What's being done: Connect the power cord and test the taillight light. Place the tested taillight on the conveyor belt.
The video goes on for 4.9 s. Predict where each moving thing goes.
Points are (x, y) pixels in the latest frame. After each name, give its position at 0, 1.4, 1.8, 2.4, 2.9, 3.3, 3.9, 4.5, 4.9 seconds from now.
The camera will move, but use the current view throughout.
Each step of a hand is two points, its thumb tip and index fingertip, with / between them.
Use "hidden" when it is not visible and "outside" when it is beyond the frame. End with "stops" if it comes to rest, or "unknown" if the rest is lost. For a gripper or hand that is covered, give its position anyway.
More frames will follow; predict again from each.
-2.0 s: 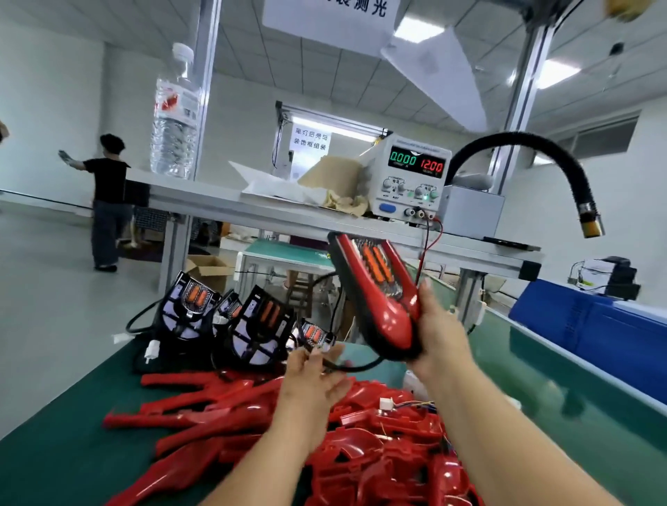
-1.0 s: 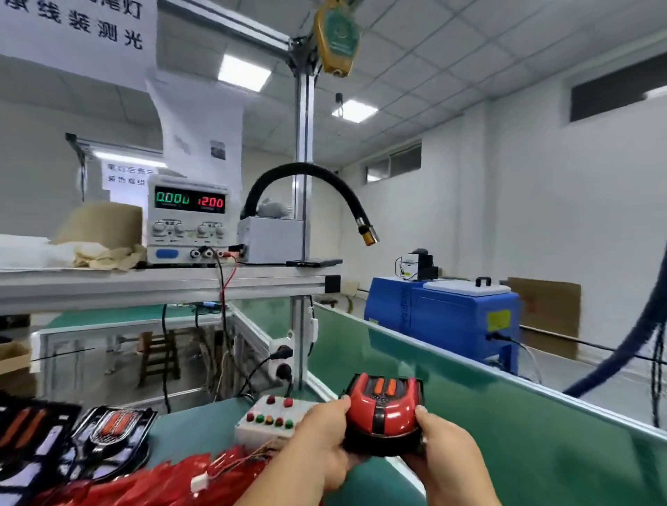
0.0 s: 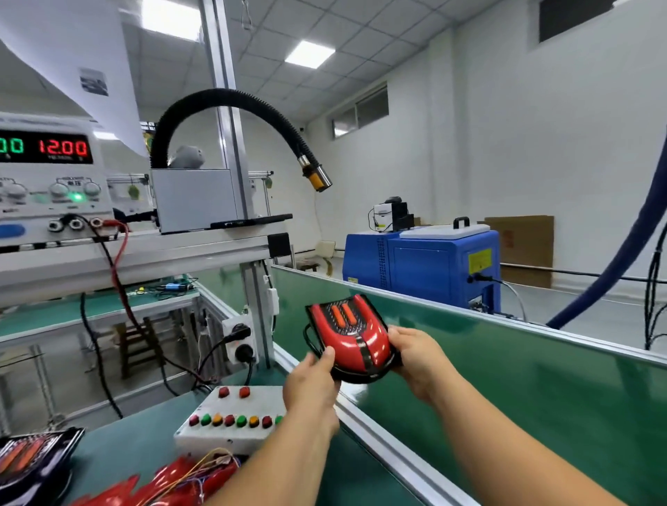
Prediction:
red and black assembled taillight: (351, 336) outside outside outside outside outside hidden hidden hidden
left hand: (334, 349)/(313, 351) outside outside outside (587, 467)/(564, 429) (259, 459)/(279, 442) outside outside outside
right hand: (385, 340)/(374, 347) outside outside outside outside (268, 467)/(258, 476) outside outside outside

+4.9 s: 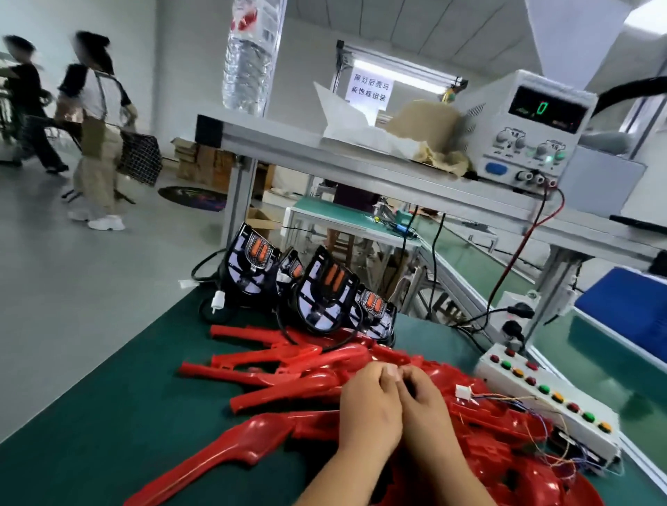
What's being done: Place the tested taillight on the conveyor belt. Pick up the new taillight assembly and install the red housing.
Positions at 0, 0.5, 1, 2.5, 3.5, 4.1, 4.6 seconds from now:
black taillight base with cord: (325, 291) (325, 291) (328, 291) (347, 382) (295, 315) (349, 349) (352, 355)
curved red housing piece: hidden hidden hidden hidden (369, 416) (389, 390) (375, 395)
left hand: (382, 359)/(394, 363) (384, 361)/(392, 364) (314, 287)/(302, 275) (341, 332)/(353, 345) (252, 286)/(300, 305) (318, 307)/(344, 323) (325, 309)/(349, 324)
right hand: (388, 372)/(385, 388) (388, 373)/(387, 389) (405, 366)/(405, 385) (433, 348)/(404, 345) (408, 394)/(401, 387) (447, 366)/(424, 366) (416, 365)/(423, 360)

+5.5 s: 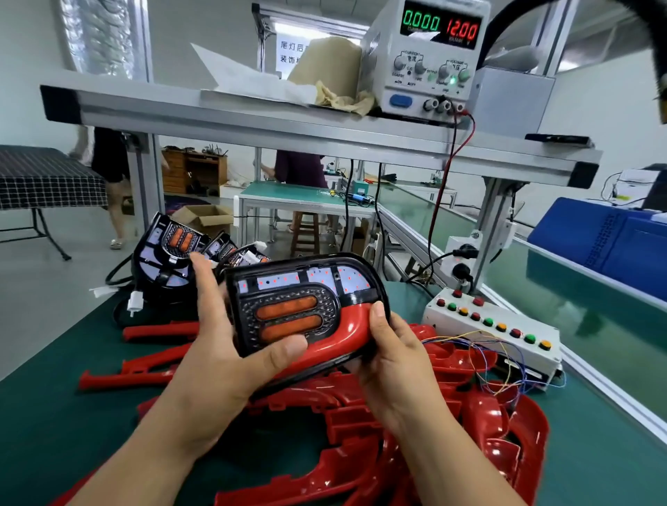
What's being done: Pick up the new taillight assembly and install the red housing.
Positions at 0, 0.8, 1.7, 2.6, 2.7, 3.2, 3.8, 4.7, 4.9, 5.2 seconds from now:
black taillight base with cord: (305, 318) (313, 308) (318, 303) (315, 307) (314, 308) (318, 303) (324, 304) (326, 293) stops
curved red housing piece: (325, 349) (336, 341) (341, 338) (332, 343) (331, 344) (330, 340) (334, 341) (346, 323) (350, 319) (341, 327)
left hand: (305, 356)/(206, 245) (324, 371)/(325, 345) (304, 345)/(263, 275) (298, 352)/(285, 293) (297, 347)/(286, 295) (292, 344)/(290, 295) (274, 349)/(289, 304) (302, 348)/(293, 290) (315, 339)/(302, 290) (274, 325)/(290, 292)
right hand: (370, 301)/(347, 306) (392, 305)/(355, 301) (392, 296)/(365, 284) (369, 313)/(358, 289) (370, 313)/(361, 291) (352, 330)/(358, 291) (351, 333)/(366, 290) (335, 328)/(340, 302) (336, 327)/(344, 301) (382, 297)/(356, 292)

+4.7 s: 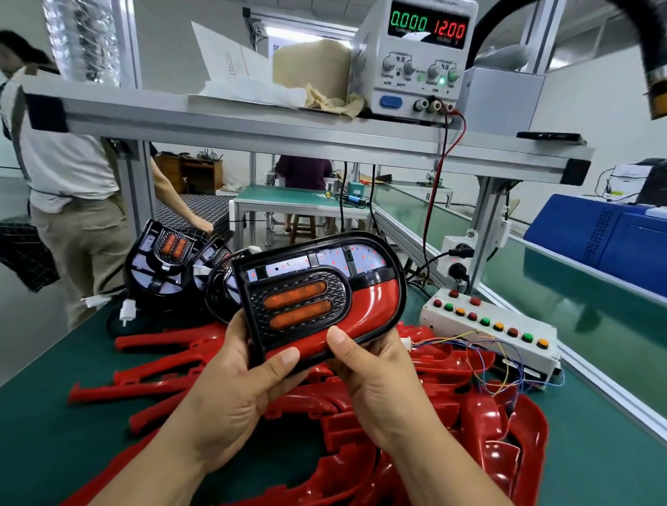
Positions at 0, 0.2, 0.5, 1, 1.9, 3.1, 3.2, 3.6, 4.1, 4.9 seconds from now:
black taillight base with cord: (318, 297) (322, 295) (323, 297) (356, 283) (366, 287) (380, 280) (381, 280) (390, 275) (395, 274) (343, 300)
curved red housing piece: (339, 328) (343, 324) (334, 332) (357, 314) (367, 315) (380, 309) (381, 308) (389, 303) (393, 301) (351, 330)
curved red housing piece: hidden hidden hidden hidden hidden hidden hidden hidden (362, 418) (228, 264)
long red housing piece: (141, 390) (141, 390) (141, 390) (141, 390) (194, 329) (103, 437) stops
left hand: (294, 355)/(285, 296) (307, 345)/(293, 295) (266, 332)/(282, 298) (149, 307)/(153, 288) (192, 340)/(210, 310) (337, 391)/(349, 361) (344, 399)/(353, 372) (396, 414)/(390, 389) (370, 372)/(379, 352) (246, 284)/(236, 248)
right hand: (327, 333)/(334, 306) (328, 332)/(338, 305) (375, 300)/(349, 295) (404, 295)/(384, 291) (412, 296)/(391, 292) (427, 292)/(403, 288) (428, 292)/(405, 287) (439, 288)/(414, 283) (440, 288)/(417, 287) (391, 299)/(376, 295)

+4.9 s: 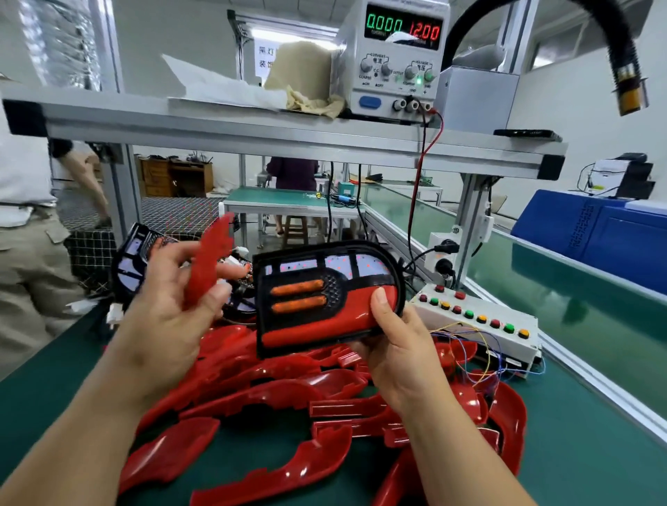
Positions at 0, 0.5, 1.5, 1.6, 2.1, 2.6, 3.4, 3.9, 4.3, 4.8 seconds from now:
black taillight base with cord: (325, 296) (276, 343) (276, 344) (281, 343) (271, 347) (272, 345) (279, 351) (302, 342) (294, 343) (294, 349)
curved red housing piece: (333, 326) (277, 370) (280, 369) (285, 369) (279, 373) (282, 371) (288, 377) (307, 372) (288, 378) (282, 384)
curved red housing piece: (208, 263) (279, 293) (286, 296) (288, 296) (277, 296) (281, 296) (288, 309) (312, 305) (303, 308) (301, 312)
left hand: (228, 283)/(216, 247) (288, 301)/(282, 249) (290, 300)/(284, 277) (297, 311)/(288, 275) (269, 309)/(279, 263) (269, 311)/(281, 265) (286, 325)/(301, 267) (280, 312)/(260, 256) (265, 304)/(259, 291) (263, 306)/(259, 299)
right hand: (372, 293)/(358, 291) (318, 327)/(310, 315) (314, 326)/(305, 311) (316, 325)/(308, 309) (315, 330)/(303, 312) (315, 330)/(304, 313) (322, 318)/(314, 315) (354, 295)/(339, 300) (352, 304)/(335, 300) (347, 305)/(331, 300)

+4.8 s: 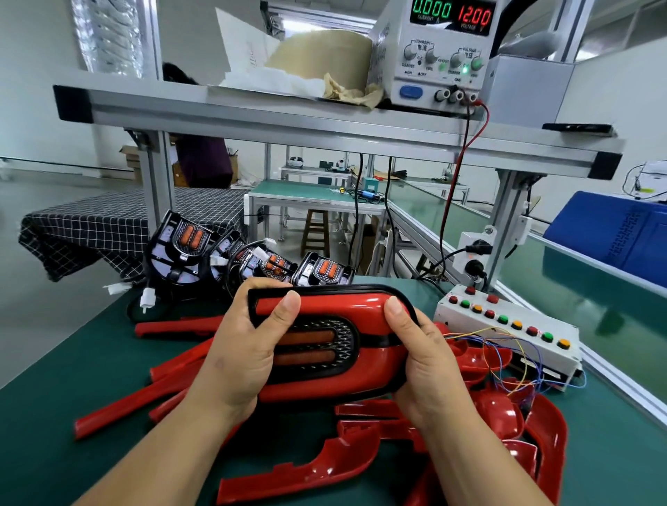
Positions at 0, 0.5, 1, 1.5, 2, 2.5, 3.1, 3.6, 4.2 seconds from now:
black taillight base with cord: (326, 344) (326, 344) (324, 342) (321, 326) (320, 358) (297, 383) (312, 404) (324, 407) (306, 407)
curved red housing piece: (339, 384) (338, 384) (337, 384) (350, 371) (383, 414) (343, 426) (355, 438) stops
curved red housing piece: (336, 307) (335, 306) (335, 302) (334, 286) (326, 306) (300, 338) (307, 389) (312, 381) (317, 330)
left hand: (299, 299)/(293, 291) (298, 296)/(295, 290) (264, 281)/(298, 282) (236, 272)/(302, 299) (290, 242)/(309, 258) (324, 192)/(327, 197) (310, 225)/(319, 219) (333, 416)/(321, 372) (275, 317)/(277, 325)
right hand: (383, 303)/(363, 297) (381, 303)/(362, 300) (376, 308)/(361, 309) (383, 296)/(358, 300) (377, 306)/(344, 315) (337, 323)/(337, 340) (387, 303)/(384, 299) (396, 302)/(396, 312) (362, 320)/(374, 307)

